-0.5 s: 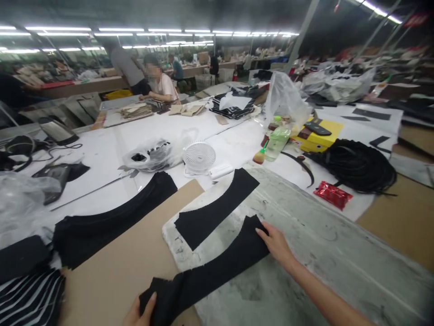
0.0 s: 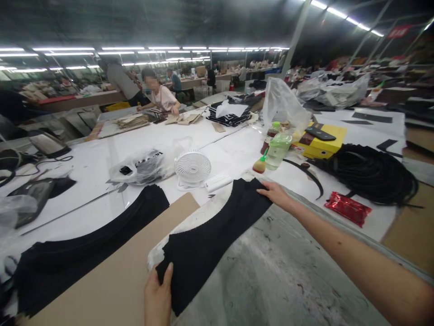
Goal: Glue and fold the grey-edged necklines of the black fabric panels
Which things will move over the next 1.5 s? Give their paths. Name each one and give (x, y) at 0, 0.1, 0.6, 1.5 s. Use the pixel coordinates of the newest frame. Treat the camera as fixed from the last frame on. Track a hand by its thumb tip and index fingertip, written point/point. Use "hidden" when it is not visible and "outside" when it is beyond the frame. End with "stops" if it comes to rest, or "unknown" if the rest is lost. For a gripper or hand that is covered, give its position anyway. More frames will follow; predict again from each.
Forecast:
left hand: (173, 264)/(170, 262) (179, 259)/(173, 260) (184, 264)/(170, 259) (185, 261)/(172, 255)
right hand: (258, 190)/(258, 191) (253, 190)/(253, 190) (254, 190)/(252, 179) (252, 192)/(253, 182)

